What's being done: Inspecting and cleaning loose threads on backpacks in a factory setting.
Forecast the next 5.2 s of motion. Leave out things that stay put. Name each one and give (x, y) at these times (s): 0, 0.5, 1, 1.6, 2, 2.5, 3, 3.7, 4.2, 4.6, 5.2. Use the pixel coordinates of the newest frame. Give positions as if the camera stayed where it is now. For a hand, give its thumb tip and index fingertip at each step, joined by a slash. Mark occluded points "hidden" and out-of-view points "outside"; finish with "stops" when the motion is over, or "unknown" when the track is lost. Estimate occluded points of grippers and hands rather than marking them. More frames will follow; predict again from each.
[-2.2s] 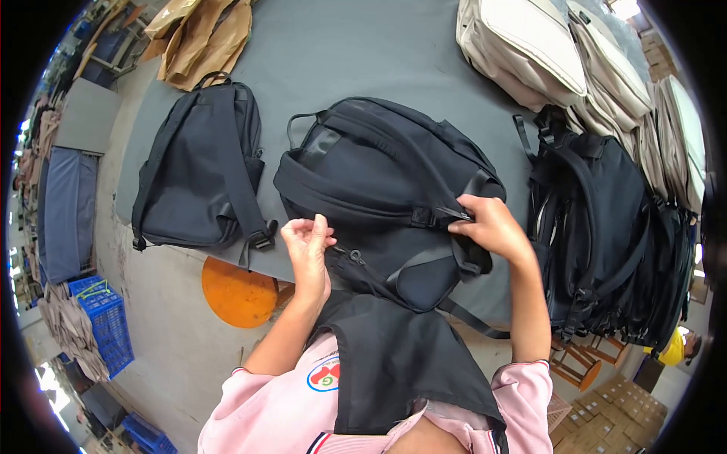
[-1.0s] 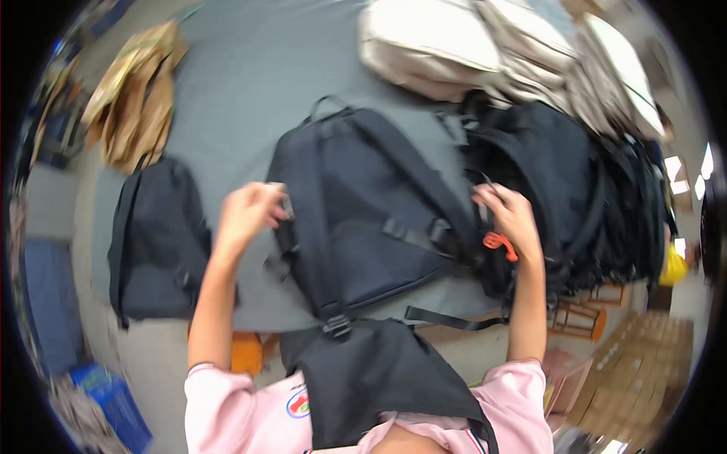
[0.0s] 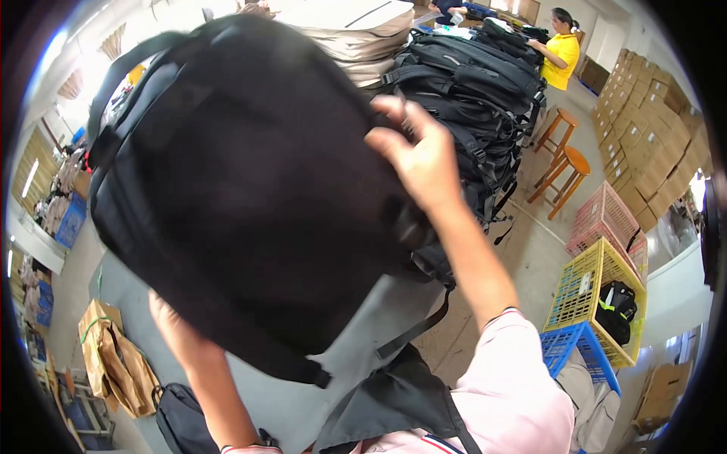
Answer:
black backpack: (256, 193) (404, 186) (391, 174) stops
black backpack: (187, 422) (187, 422) (188, 441) outside outside (262, 347) (281, 322) (349, 425) outside (252, 423) (81, 277)
thread snips with orange cord: (406, 119) (478, 197) (519, 209) (339, 254) (318, 284) (312, 283) (350, 271) (378, 347) (404, 268) (268, 362) (147, 234)
left hand: (166, 275)/(170, 259) (381, 230)/(356, 227) (197, 314)/(189, 302) (244, 442)/(226, 438) (238, 439)/(231, 435) (338, 365)/(307, 334) (261, 358)/(245, 351) outside unknown
right hand: (371, 133)/(381, 107) (465, 195)/(465, 189) (514, 195)/(502, 191) (320, 258)/(315, 262) (307, 295)/(306, 299) (310, 288)/(301, 282) (342, 285)/(336, 259) (388, 362)/(358, 352) (240, 292)/(194, 130) (284, 375)/(262, 364) (147, 235)/(124, 215)

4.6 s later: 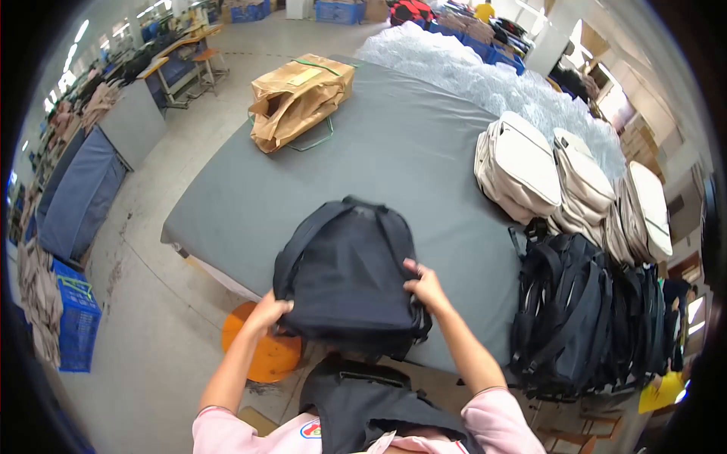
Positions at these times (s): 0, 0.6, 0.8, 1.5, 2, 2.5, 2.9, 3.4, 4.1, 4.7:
black backpack: (350, 275) (454, 79) (400, 209) (401, 272) (400, 272) (398, 271) (399, 261) stops
thread snips with orange cord: (413, 272) (515, 148) (449, 226) (488, 306) (454, 237) (444, 239) (449, 229) (439, 217) (440, 217) (445, 218)
left hand: (295, 308)/(292, 290) (368, 105)/(367, 69) (352, 209)/(351, 204) (306, 267)/(308, 250) (387, 294)/(401, 284) (430, 194)/(424, 198) (430, 200)/(433, 203) stops
right hand: (408, 290)/(405, 267) (509, 145)/(521, 122) (446, 237)/(447, 221) (479, 303)/(478, 294) (447, 232)/(448, 231) (440, 235)/(445, 232) (442, 225)/(448, 224) (435, 218)/(440, 215) stops

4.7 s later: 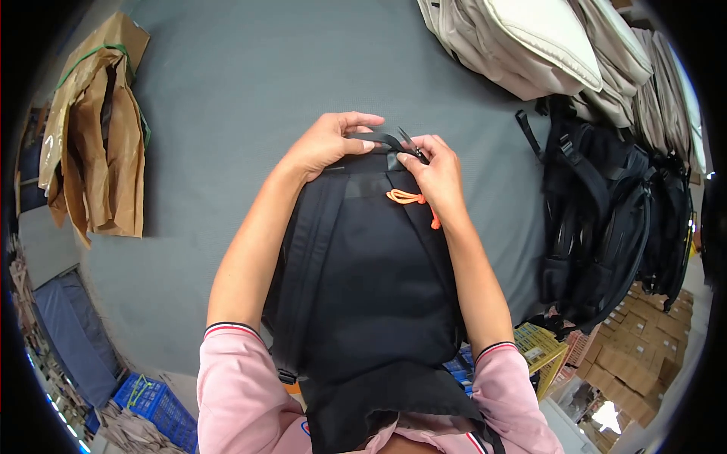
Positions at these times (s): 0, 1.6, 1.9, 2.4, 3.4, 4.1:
thread snips with orange cord: (413, 148) (412, 151) (402, 157) (412, 145) (365, 123) (377, 148)
left hand: (372, 142)/(380, 122) (393, 122)/(388, 131) (390, 118)/(391, 131) (386, 117)/(390, 127) (343, 154)/(322, 144) (344, 158)/(345, 154)
right hand: (404, 155)/(409, 147) (416, 155)/(415, 143) (410, 166)/(407, 150) (417, 154)/(416, 136) (363, 130)/(367, 116) (380, 154)/(380, 135)

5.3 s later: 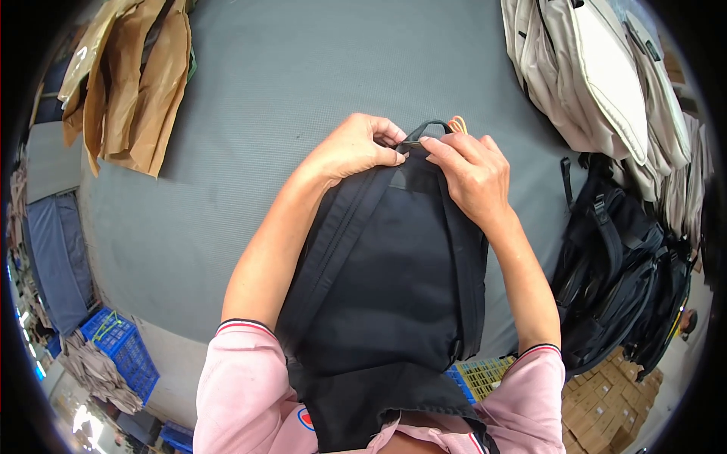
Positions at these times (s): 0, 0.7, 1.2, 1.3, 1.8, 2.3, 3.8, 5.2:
thread snips with orange cord: (420, 146) (442, 137) (420, 158) (423, 161) (420, 156) (425, 157) (423, 156) (467, 220)
left hand: (403, 157)/(404, 147) (384, 155)/(398, 137) (386, 149)/(399, 129) (386, 149)/(398, 127) (384, 147)/(396, 126) (385, 147)/(395, 121) (387, 144)/(398, 123) (365, 202)/(337, 216)
right hand: (434, 157)/(429, 142) (427, 141)/(439, 138) (427, 168)/(429, 153) (431, 170)/(433, 158) (428, 163)/(429, 152) (424, 168)/(434, 152) (424, 163)/(428, 150) (452, 218)/(470, 217)

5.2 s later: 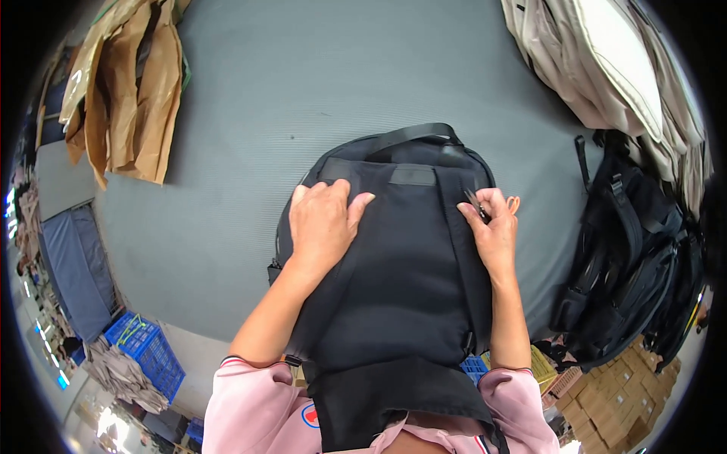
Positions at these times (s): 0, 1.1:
thread snips with orange cord: (477, 205) (467, 216)

